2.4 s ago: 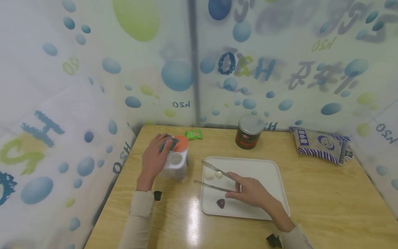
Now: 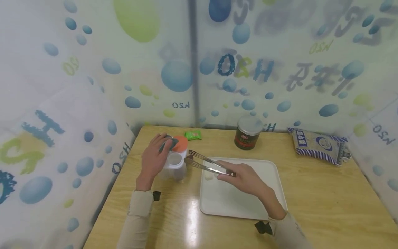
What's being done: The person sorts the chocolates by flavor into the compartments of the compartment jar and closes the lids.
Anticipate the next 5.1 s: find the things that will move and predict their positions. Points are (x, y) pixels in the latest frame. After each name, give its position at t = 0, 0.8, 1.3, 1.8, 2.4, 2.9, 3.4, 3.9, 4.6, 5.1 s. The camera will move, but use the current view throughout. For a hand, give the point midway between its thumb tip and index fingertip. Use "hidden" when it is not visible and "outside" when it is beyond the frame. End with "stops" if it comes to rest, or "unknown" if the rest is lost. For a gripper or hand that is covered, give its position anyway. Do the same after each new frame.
metal tongs: (211, 165) (197, 161) (213, 166) (242, 165) (302, 178) (309, 190) (309, 190) (314, 197) stops
right hand: (214, 171) (201, 166) (213, 170) (241, 168) (299, 185) (309, 195) (302, 179) (197, 156) (174, 145) (176, 149)

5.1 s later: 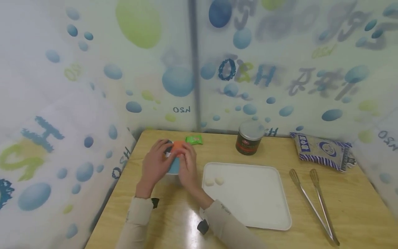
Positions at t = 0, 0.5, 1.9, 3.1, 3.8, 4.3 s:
left hand: (172, 148) (164, 150) (156, 161) (168, 166) (162, 150) (162, 148)
right hand: (176, 154) (177, 143) (177, 144) (172, 160) (173, 157) (188, 164)

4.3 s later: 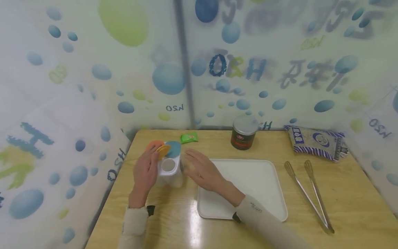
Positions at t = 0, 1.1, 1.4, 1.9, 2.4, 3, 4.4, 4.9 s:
metal tongs: (312, 196) (309, 191) (308, 190) (289, 180) (257, 183) (235, 186) (213, 172) (189, 169)
white chocolate: (215, 177) (215, 177) (215, 177) (215, 177) (215, 177) (215, 177) (192, 160) (169, 162)
right hand: (183, 163) (307, 194) (305, 193) (292, 187) (259, 190) (240, 194) (219, 181) (198, 181)

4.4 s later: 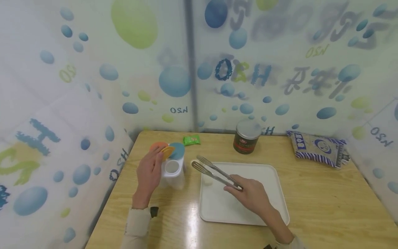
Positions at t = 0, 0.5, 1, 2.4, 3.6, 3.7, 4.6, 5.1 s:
metal tongs: (219, 174) (195, 171) (198, 173) (224, 187) (199, 170) (195, 170) (212, 171) (246, 171)
white chocolate: (195, 163) (173, 163) hidden hidden hidden hidden hidden hidden
white chocolate: (208, 181) (208, 181) (208, 181) (208, 181) (178, 160) (173, 162) hidden hidden
right hand: (223, 184) (202, 183) (203, 182) (230, 195) (205, 181) (203, 182) (216, 182) (247, 182)

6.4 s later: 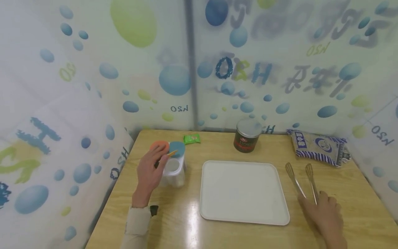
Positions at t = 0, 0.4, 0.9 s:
right hand: (307, 193) (261, 167) (190, 155)

